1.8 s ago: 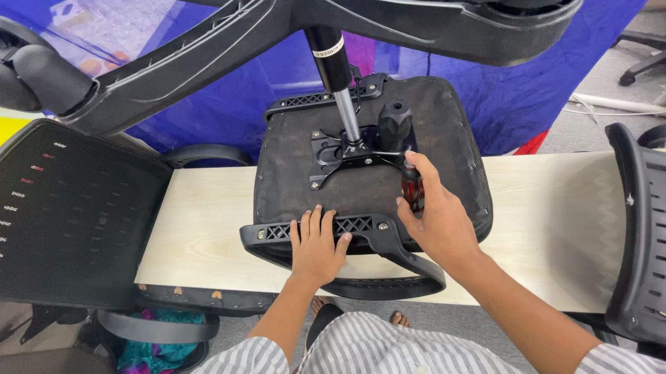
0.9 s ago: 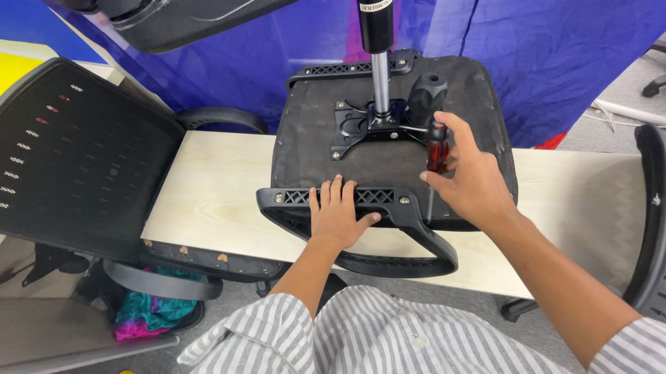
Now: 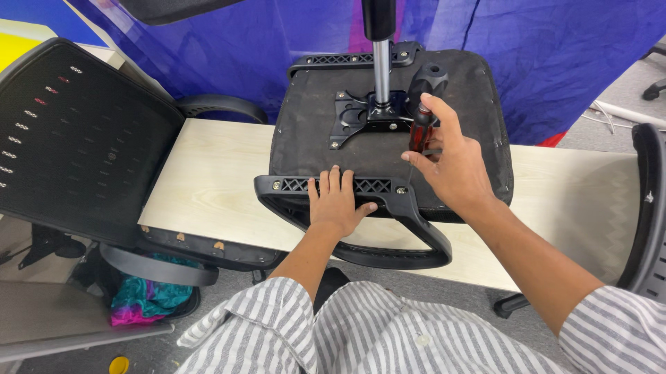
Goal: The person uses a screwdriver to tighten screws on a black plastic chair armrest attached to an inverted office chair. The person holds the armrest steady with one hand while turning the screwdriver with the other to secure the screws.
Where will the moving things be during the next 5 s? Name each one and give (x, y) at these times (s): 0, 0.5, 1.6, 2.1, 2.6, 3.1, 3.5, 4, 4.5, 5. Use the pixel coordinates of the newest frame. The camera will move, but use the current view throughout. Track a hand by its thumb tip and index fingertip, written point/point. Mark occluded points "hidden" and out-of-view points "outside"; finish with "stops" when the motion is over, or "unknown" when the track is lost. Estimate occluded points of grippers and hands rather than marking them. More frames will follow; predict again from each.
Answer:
red and black screwdriver: (418, 138) (425, 139) (415, 149) (412, 150) (407, 149) (408, 153) (414, 151) (414, 143) (406, 145) (405, 157)
left hand: (376, 206)/(347, 170) (376, 206)/(347, 171) (375, 205)/(346, 169) (374, 205)/(345, 170) (374, 205)/(344, 170) (375, 206)/(345, 170) (375, 206)/(345, 171) (372, 195)/(349, 164) (401, 200)/(378, 218) (400, 201)/(381, 213)
right hand: (407, 157)/(429, 96) (411, 157)/(440, 100) (412, 125)/(422, 104) (402, 134)/(416, 108) (401, 137)/(412, 115) (401, 143)/(414, 122) (411, 140)/(426, 122) (405, 158)/(406, 135) (410, 162)/(410, 140) (412, 158)/(413, 149)

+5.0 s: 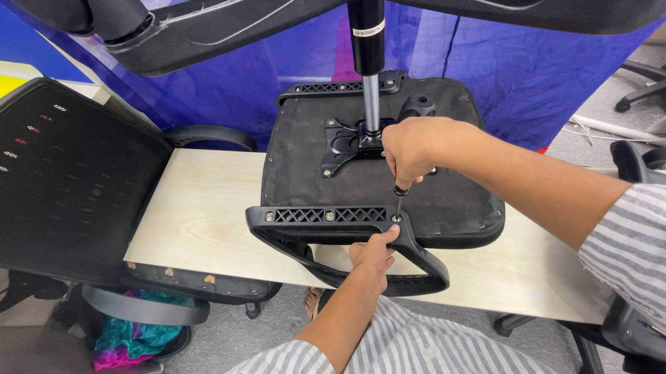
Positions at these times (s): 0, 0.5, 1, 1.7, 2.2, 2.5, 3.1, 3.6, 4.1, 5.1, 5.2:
red and black screwdriver: (402, 187) (404, 184) (405, 179) (409, 187) (407, 187) (404, 186) (411, 183) (423, 184) (421, 179) (420, 194) (411, 200)
right hand: (409, 188)/(409, 178) (411, 188)/(407, 180) (423, 188)/(407, 183) (393, 175)/(429, 181) (416, 196)/(419, 178) (420, 195)/(417, 185) (393, 161)/(406, 158) (406, 168)/(413, 168) (394, 178)/(421, 175) (404, 203)/(409, 192) (399, 212)/(397, 198)

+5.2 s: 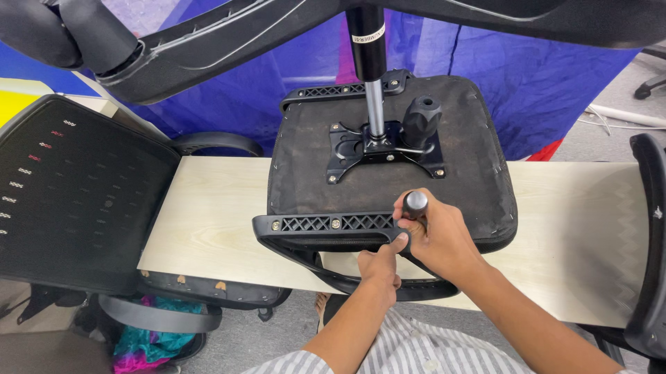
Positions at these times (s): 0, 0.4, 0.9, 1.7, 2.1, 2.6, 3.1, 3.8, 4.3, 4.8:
red and black screwdriver: (414, 209) (420, 188) (426, 181) (414, 178) (412, 178) (408, 188) (396, 198) (411, 196) (405, 205) (400, 201)
left hand: (404, 234)/(386, 253) (403, 237)/(384, 251) (408, 235)/(400, 242) (407, 236)/(389, 245) (406, 235)/(390, 246) (404, 234)/(386, 247) stops
right hand: (402, 221)/(401, 207) (406, 203)/(412, 185) (409, 198)/(436, 138) (409, 199)/(408, 141) (402, 178)/(410, 160) (405, 191)/(422, 184) (413, 192)/(407, 187) (411, 198)/(434, 183) (414, 200)/(427, 188) (413, 197)/(405, 187)

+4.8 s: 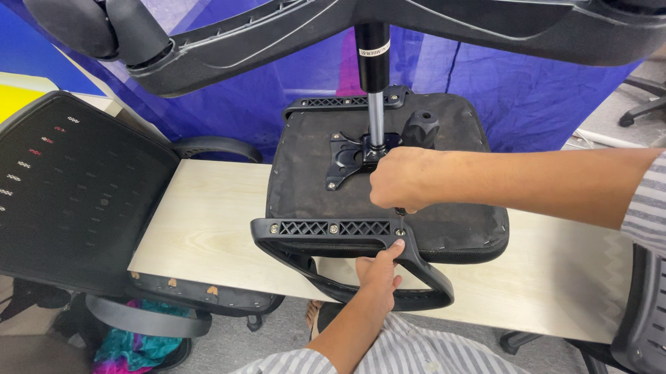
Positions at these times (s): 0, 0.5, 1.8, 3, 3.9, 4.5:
red and black screwdriver: (401, 210) (408, 195) (409, 201) (404, 198) (406, 203) (399, 209)
left hand: (401, 242)/(382, 253) (401, 242)/(383, 254) (415, 249)/(408, 259) (422, 254)/(401, 262) stops
right hand: (414, 207)/(406, 196) (398, 189)/(414, 190) (400, 198)/(433, 194) (418, 209)/(414, 199) (417, 208)/(425, 195) (409, 197)/(412, 195)

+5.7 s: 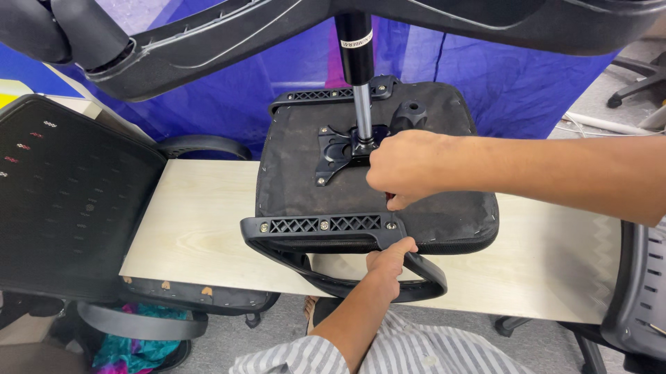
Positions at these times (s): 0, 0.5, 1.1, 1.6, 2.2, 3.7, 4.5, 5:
red and black screwdriver: (390, 196) (388, 202) (378, 185) (389, 188) (390, 186) (405, 191) stops
right hand: (398, 207)/(405, 185) (396, 200)/(392, 195) (367, 198)/(370, 160) (393, 200)/(379, 169) (372, 178)/(377, 154) (401, 177)/(407, 150) (401, 187)/(412, 161) (411, 180)/(419, 151)

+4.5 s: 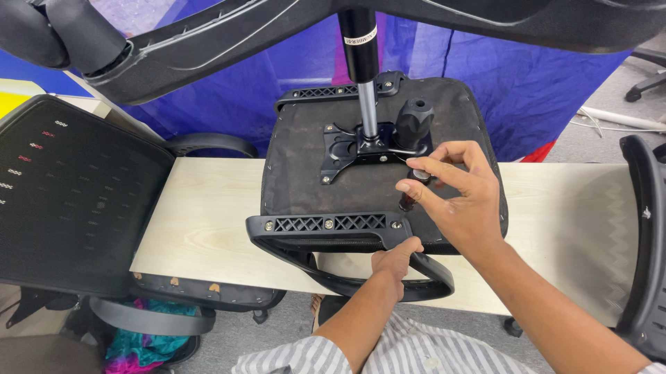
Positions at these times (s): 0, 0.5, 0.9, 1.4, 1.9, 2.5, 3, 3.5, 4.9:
right hand: (402, 186)/(413, 160) (412, 178)/(420, 149) (419, 176)/(413, 155) (411, 179)/(421, 153) (419, 184)/(414, 158) (389, 196)/(403, 168) (409, 181)/(413, 157) (414, 187)/(409, 168) (416, 176)/(412, 156)

